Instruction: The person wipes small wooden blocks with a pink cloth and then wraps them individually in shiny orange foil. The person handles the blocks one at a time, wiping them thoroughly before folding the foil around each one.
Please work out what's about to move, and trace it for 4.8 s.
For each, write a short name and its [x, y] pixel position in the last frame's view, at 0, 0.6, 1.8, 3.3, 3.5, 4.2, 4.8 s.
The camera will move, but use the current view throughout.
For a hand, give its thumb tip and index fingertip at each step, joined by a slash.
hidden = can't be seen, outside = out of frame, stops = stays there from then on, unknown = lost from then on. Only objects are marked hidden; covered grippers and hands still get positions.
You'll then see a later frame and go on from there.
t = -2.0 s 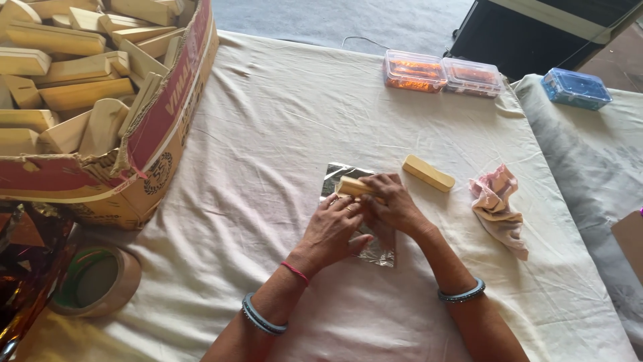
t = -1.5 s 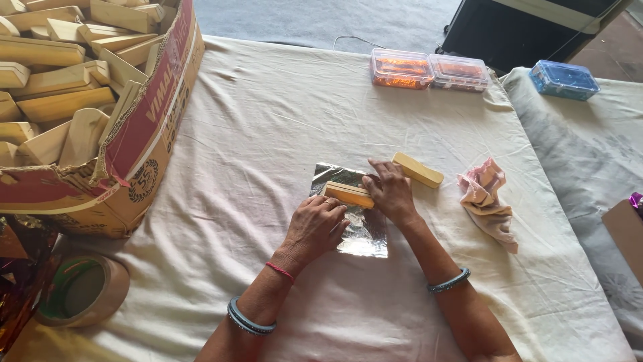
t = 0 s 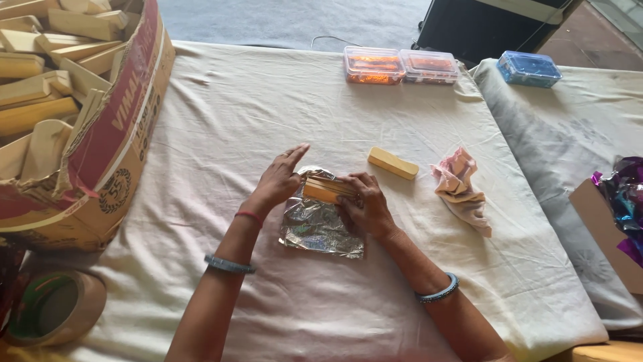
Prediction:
orange and silver foil sheet: [321, 216] [326, 200] [337, 221] [336, 217] [335, 217] [335, 211] [335, 211]
left hand: [294, 172]/[303, 143] [290, 176]/[292, 177] [320, 207]/[325, 191] [324, 193]/[322, 177] [325, 194]/[323, 177] [321, 199]/[321, 173] [319, 195]/[321, 183]
right hand: [338, 199]/[339, 179] [345, 199]/[344, 180] [350, 191]/[355, 186] [344, 199]/[351, 187] [345, 196]/[351, 186] [347, 198]/[347, 181] [344, 198]/[346, 189]

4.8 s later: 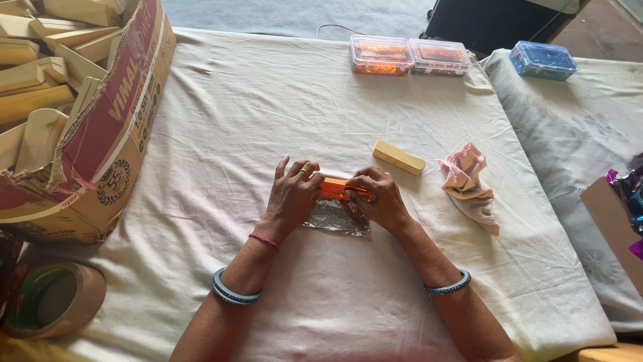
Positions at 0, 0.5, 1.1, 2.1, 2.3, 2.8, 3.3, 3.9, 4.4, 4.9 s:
small wooden block: [336, 189] [336, 187] [334, 192] [329, 193] [328, 193] [331, 152] [328, 141] [338, 140] stops
orange and silver foil sheet: [337, 206] [337, 200] [334, 197] [329, 193] [328, 193] [331, 152] [328, 141] [338, 140] stops
left hand: [320, 190]/[322, 177] [317, 192]/[315, 190] [320, 189]/[326, 168] [311, 186]/[310, 178] [310, 191]/[309, 185] [298, 174]/[292, 156] [304, 178]/[300, 162] [295, 184]/[292, 179] outside outside
right hand: [345, 193]/[348, 184] [344, 196]/[345, 174] [346, 197]/[348, 184] [336, 206]/[339, 191] [335, 207]/[339, 192] [338, 155]/[344, 146] [342, 146]/[346, 135] [351, 197]/[347, 177] [355, 199]/[350, 181] [356, 200]/[351, 181]

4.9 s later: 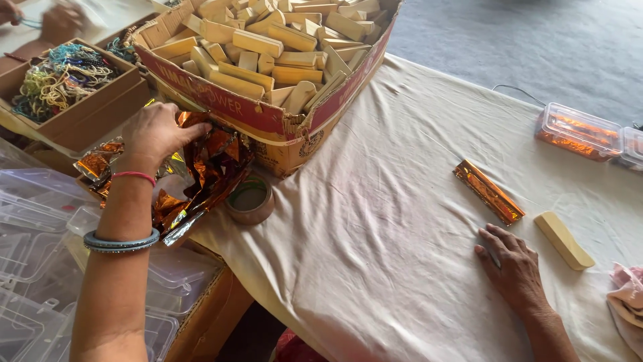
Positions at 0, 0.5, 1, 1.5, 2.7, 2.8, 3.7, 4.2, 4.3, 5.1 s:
orange and silver foil sheet: [196, 146] [197, 138] [197, 135] [193, 141] [205, 143] [207, 142] [224, 154] [286, 147] [333, 173] [423, 253]
left hand: [210, 130]/[180, 119] [186, 113]/[176, 110] [181, 96]/[173, 95] [205, 90]/[197, 92] [285, 213]/[281, 188] [286, 214]/[283, 190] [215, 175]/[202, 157] [213, 167]/[199, 151] [210, 167]/[199, 151] [457, 237]/[462, 196]
right hand: [479, 249]/[481, 230] [480, 249]/[483, 230] [479, 249]/[483, 229] [480, 246]/[483, 227] [234, 163]/[222, 151] [236, 162]/[224, 151] [241, 127]/[249, 130] [358, 123]/[360, 129] [410, 163]/[412, 165] [479, 243]/[477, 245]

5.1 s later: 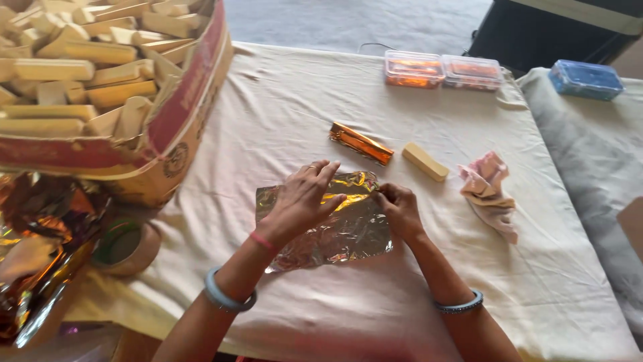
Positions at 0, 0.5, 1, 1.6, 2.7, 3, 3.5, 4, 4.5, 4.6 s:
small wooden block: [425, 162] [425, 162] [425, 162] [425, 162] [355, 181] [354, 184] [360, 186] [360, 189] [351, 189] [352, 188]
orange and silver foil sheet: [330, 223] [338, 199] [349, 218] [346, 220] [351, 216] [350, 218] [354, 222] [357, 213] [351, 208] [351, 212]
left hand: [345, 198]/[335, 161] [322, 177]/[318, 166] [321, 185]/[315, 168] [344, 202]/[348, 178] [359, 230]/[361, 194] [340, 200]/[334, 197] [342, 198]/[340, 167] [344, 194]/[343, 168] [334, 199]/[339, 172] [339, 203]/[340, 172]
right hand: [374, 194]/[374, 196] [373, 203]/[381, 175] [387, 187]/[393, 171] [354, 226]/[354, 200] [368, 192]/[368, 173] [369, 195]/[366, 177] [386, 181]/[392, 169] [383, 182]/[387, 170] [366, 200]/[370, 187] [365, 200]/[369, 187]

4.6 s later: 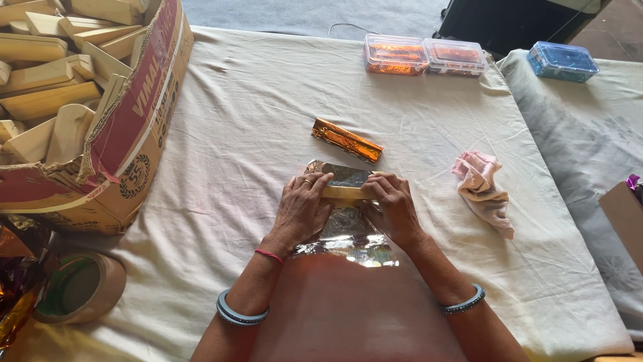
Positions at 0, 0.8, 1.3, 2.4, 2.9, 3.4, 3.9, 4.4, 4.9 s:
orange and silver foil sheet: [345, 218] [344, 221] [346, 219] [346, 243] [350, 212] [345, 241] [348, 235] [353, 224] [352, 225]
left hand: [331, 209]/[330, 175] [329, 201]/[329, 181] [328, 204]/[328, 181] [332, 203]/[333, 199] [328, 203]/[328, 201] [330, 197]/[322, 197] [327, 204]/[315, 189] [330, 205]/[330, 186] [325, 203]/[323, 185]
right hand: [359, 205]/[364, 191] [355, 208]/[357, 196] [371, 179]/[381, 162] [377, 205]/[373, 197] [374, 195]/[378, 189] [370, 206]/[371, 190] [370, 214]/[371, 193] [372, 212]/[372, 191] [373, 207]/[371, 190]

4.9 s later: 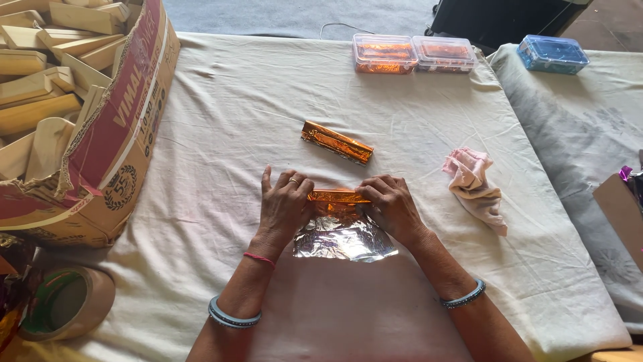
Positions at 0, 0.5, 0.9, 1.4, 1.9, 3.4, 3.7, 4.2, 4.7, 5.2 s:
orange and silver foil sheet: [341, 225] [338, 220] [343, 221] [344, 216] [345, 210] [345, 208] [343, 210] [340, 207] [339, 207] [343, 189]
left hand: [313, 204]/[310, 186] [320, 203]/[322, 194] [321, 209]/[320, 198] [328, 196]/[322, 163] [322, 200]/[327, 169] [327, 202]/[322, 174] [326, 207]/[326, 191] [322, 211]/[322, 200] [324, 216]/[320, 196] [316, 200]/[313, 184]
right hand: [361, 207]/[358, 190] [355, 214]/[355, 194] [353, 211]/[354, 185] [362, 207]/[363, 186] [362, 207]/[364, 188] [360, 210]/[363, 191] [356, 218]/[363, 198] [354, 216]/[360, 204] [354, 221]/[353, 198] [365, 208]/[369, 189]

